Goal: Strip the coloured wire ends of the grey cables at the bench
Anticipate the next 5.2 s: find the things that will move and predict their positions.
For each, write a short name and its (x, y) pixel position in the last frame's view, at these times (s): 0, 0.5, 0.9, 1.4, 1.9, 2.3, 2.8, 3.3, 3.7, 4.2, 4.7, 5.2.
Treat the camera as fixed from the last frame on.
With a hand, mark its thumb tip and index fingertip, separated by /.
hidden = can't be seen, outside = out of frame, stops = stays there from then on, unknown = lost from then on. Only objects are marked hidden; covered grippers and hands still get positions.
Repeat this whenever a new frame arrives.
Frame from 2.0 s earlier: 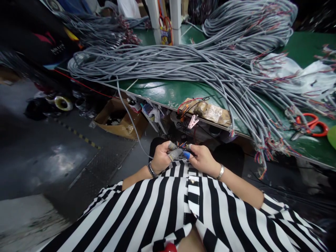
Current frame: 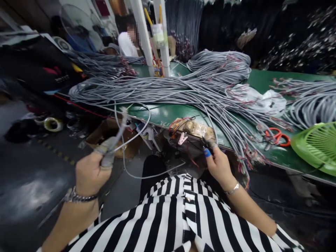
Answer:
grey cable: (147, 122) (131, 143) (133, 143) (140, 137) (142, 140) (142, 139) stops
black wire cutters: (205, 145) (209, 128) stops
small thin-bladed scissors: hidden (177, 148) (181, 153) (189, 158) (189, 158) (188, 157) (188, 156) (188, 161) (187, 161) (186, 156) (186, 161) (185, 160)
left hand: (113, 158)/(117, 149) (150, 179)/(153, 178) (167, 166)/(170, 164) (172, 162)/(176, 159) (171, 165)/(175, 164) (171, 165)/(174, 164) (172, 166)/(175, 166) (171, 167)/(174, 167) (172, 167)/(175, 167) (172, 166)/(174, 167) (175, 166)/(175, 168) (177, 167)/(176, 169)
right hand: (207, 151)/(205, 149) (182, 156)/(179, 150) (178, 155)/(177, 161) (193, 160)/(193, 156) (191, 159)/(196, 160) (191, 159)/(196, 160) (191, 157)/(195, 161) (192, 162)/(196, 161) (190, 163)/(193, 162) (190, 157)/(195, 161) (188, 163)/(192, 162) (186, 162)/(191, 166)

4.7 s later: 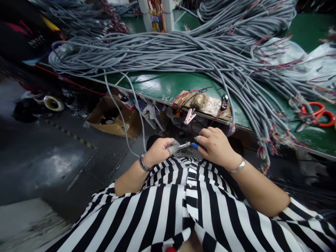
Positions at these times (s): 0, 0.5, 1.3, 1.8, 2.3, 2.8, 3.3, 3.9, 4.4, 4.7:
small thin-bladed scissors: (193, 143) (192, 142) (195, 143) (199, 143) (213, 125) (199, 140) (196, 137) (189, 140) (193, 134) (188, 131)
left hand: (180, 149)/(180, 150) (181, 150)/(180, 152) (186, 150)/(184, 148) (187, 146)/(184, 144) (191, 154)/(188, 152) (187, 147)/(184, 145) (191, 151)/(187, 148) (180, 143)/(176, 143) (180, 143)/(177, 144) (182, 154)/(179, 152)
right hand: (196, 145)/(200, 144) (192, 144)/(198, 149) (196, 145)/(202, 151) (200, 144)/(207, 150) (211, 130)/(213, 139) (201, 143)/(205, 146) (194, 139)/(198, 145) (183, 145)/(188, 143) (183, 141)/(185, 141) (181, 136)/(186, 140)

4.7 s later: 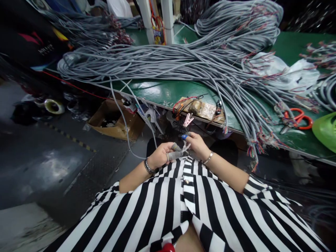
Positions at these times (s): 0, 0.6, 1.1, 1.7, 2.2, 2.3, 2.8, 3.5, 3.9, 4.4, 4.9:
grey cable: (148, 120) (145, 121) (146, 122) (145, 121) (146, 122) (146, 122) (144, 121) (147, 122) (148, 121) (143, 113) (142, 109)
small thin-bladed scissors: (186, 133) (187, 137) (188, 141) (188, 143) (188, 142) (193, 137) (185, 145) (189, 143) (191, 142) hidden hidden
left hand: (182, 153)/(179, 152) (183, 156)/(180, 154) (175, 140)/(172, 143) (180, 149)/(177, 148) (181, 149)/(178, 149) (179, 151)/(178, 150) (179, 151)/(178, 151) (177, 145)/(173, 149) (180, 158)/(179, 158) (175, 139)/(175, 137) (181, 129)/(180, 127)
right hand: (181, 137)/(185, 141) (182, 149)/(186, 151) (187, 141)/(191, 142) (187, 145)/(192, 144) (186, 142)/(191, 147) (195, 133)/(196, 142) (186, 147)/(185, 147) (181, 149)/(178, 139) (180, 147)/(184, 151) (199, 119)/(193, 132) (194, 112)/(192, 123)

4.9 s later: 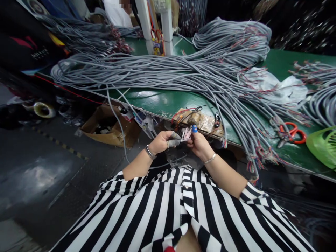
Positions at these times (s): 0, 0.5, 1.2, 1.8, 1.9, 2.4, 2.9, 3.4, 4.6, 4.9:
grey cable: (141, 122) (140, 122) (144, 124) (142, 122) (142, 122) (143, 124) (143, 134) stops
left hand: (180, 143)/(180, 140) (185, 145)/(183, 143) (178, 157)/(177, 154) (183, 145)/(181, 143) (184, 145)/(182, 143) (179, 158)/(177, 156) (182, 163)/(184, 156) (184, 160)/(186, 157) (183, 161)/(182, 163) (184, 166)/(183, 167)
right hand: (193, 126)/(191, 136) (193, 125)/(190, 135) (195, 133)/(191, 145) (192, 127)/(191, 136) (192, 127)/(190, 135) (197, 137)/(192, 144) (186, 161)/(188, 160) (198, 157)/(201, 159) (196, 158)/(201, 157) (195, 161)/(199, 161)

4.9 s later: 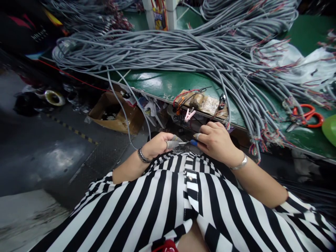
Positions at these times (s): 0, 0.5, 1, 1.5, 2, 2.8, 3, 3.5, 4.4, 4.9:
black wire cutters: (222, 102) (222, 102) (222, 102) (222, 102) (222, 102) (222, 102) (224, 100) (218, 97) (193, 131) (185, 134)
small thin-bladed scissors: (188, 142) (188, 139) (189, 142) (194, 132) hidden hidden hidden hidden hidden hidden
left hand: (183, 145)/(182, 147) (182, 149)/(180, 152) (182, 144)/(175, 148) (183, 139)/(182, 139) (182, 143)/(186, 137) (178, 136)/(180, 134) (179, 133)/(177, 133) (174, 132)/(171, 134) (169, 130)/(167, 132) (175, 135)/(173, 138)
right hand: (194, 142)/(199, 142) (192, 138)/(195, 141) (189, 143)/(190, 138) (187, 137)/(187, 140) (190, 134)/(193, 137) (193, 131)/(195, 136) (220, 105)/(222, 103) (221, 99)/(222, 101) (196, 136)/(193, 127) (192, 137)/(187, 135)

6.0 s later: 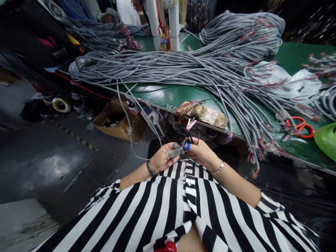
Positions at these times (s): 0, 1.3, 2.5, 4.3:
black wire cutters: (189, 143) (188, 146) (187, 144) (216, 125)
left hand: (180, 150)/(178, 151) (179, 146)/(176, 149) (183, 146)/(181, 142) unknown
right hand: (183, 144)/(185, 145) (190, 148)/(190, 145) (188, 148)/(191, 152) (216, 130)/(216, 122)

